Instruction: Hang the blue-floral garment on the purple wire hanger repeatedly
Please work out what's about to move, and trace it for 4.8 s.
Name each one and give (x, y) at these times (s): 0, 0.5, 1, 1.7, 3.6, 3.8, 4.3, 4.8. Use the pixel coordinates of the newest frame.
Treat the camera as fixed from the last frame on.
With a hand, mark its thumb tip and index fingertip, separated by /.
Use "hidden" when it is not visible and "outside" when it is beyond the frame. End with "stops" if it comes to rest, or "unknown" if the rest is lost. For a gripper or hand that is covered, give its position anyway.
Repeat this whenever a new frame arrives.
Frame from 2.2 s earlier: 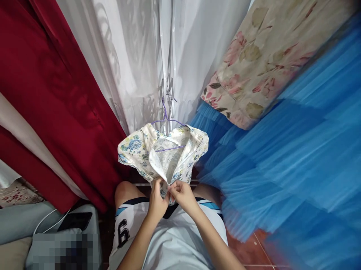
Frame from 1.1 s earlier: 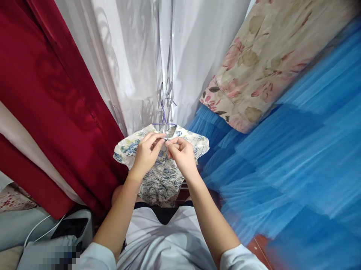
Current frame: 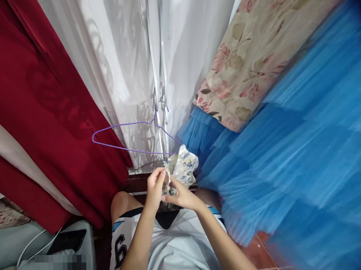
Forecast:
white blue-floral garment: (180, 170) (187, 202) (162, 173) (156, 164) (163, 162) (165, 171) stops
purple wire hanger: (146, 137) (146, 137) (146, 137) (146, 137) (164, 127) (163, 138) (166, 139) (166, 139)
left hand: (164, 173)/(167, 173) (177, 200)/(179, 200) (137, 171)/(139, 174) (110, 144)/(112, 141) (128, 153)/(142, 145) (133, 164)/(140, 157) (151, 179)/(144, 171) (152, 187)/(140, 182)
right hand: (165, 199)/(161, 182) (197, 182)/(197, 181) (174, 135)/(175, 138) (174, 136)/(173, 139) (208, 139)/(203, 146) (206, 140)/(201, 147) (201, 166)/(201, 167) (171, 185)/(171, 189)

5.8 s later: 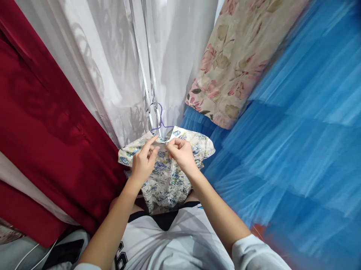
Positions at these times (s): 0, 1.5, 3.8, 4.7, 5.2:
white blue-floral garment: (166, 171) (185, 193) (165, 174) hidden hidden
left hand: (159, 152)/(160, 144) (180, 173)/(190, 178) (107, 157)/(121, 148) unknown
right hand: (167, 147)/(169, 151) (190, 178)/(185, 188) (203, 138)/(192, 139) unknown

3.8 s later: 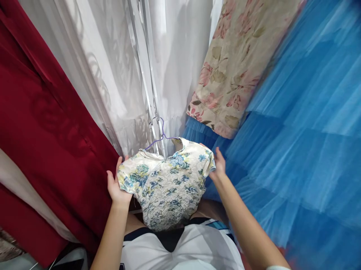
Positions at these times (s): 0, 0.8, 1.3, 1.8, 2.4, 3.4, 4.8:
white blue-floral garment: (168, 184) hidden hidden (155, 185) (155, 177) (154, 176) (160, 183)
purple wire hanger: (164, 143) hidden hidden hidden (156, 158) stops

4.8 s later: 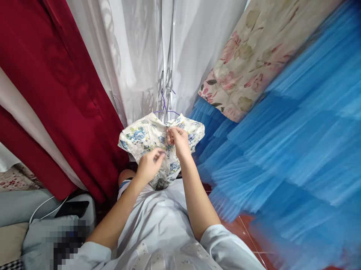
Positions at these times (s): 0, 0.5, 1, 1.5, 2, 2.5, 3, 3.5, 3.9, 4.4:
white blue-floral garment: (162, 149) (162, 151) (167, 147) (178, 145) (183, 144) (179, 150) (169, 169) (179, 164) (175, 162) (171, 164)
left hand: (163, 156)/(165, 152) (152, 111)/(154, 112) unknown
right hand: (170, 127)/(168, 131) (166, 133)/(166, 138) (166, 143)/(167, 148) (185, 143)/(185, 148) (186, 136)/(185, 127) (184, 142)/(191, 139) (169, 155)/(170, 159) (189, 137)/(182, 142) (188, 142)/(186, 144) (193, 149)/(192, 148)

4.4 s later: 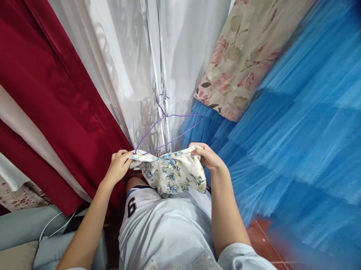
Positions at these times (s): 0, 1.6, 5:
white blue-floral garment: (172, 171) hidden (157, 152)

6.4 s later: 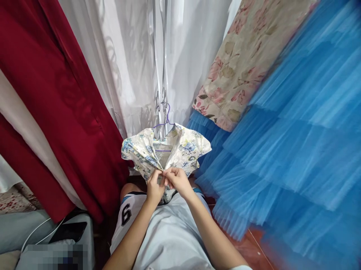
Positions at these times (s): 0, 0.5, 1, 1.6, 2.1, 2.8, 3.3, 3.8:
white blue-floral garment: (165, 159) (166, 159) (168, 161) (168, 156) (181, 157) (172, 182) (183, 192) (159, 168)
left hand: (165, 177)/(166, 177) (169, 181)/(172, 181) (168, 136)/(170, 136) (123, 141)/(124, 141) (155, 162)/(156, 164) (172, 162)/(174, 160) (157, 184)/(151, 185) (130, 155)/(124, 158)
right hand: (164, 172)/(165, 177) (169, 132)/(168, 137) (169, 139)/(172, 144) (169, 160)/(172, 164) (182, 166)/(183, 171) (168, 175)/(167, 177) (198, 166)/(193, 165) (176, 138)/(174, 141)

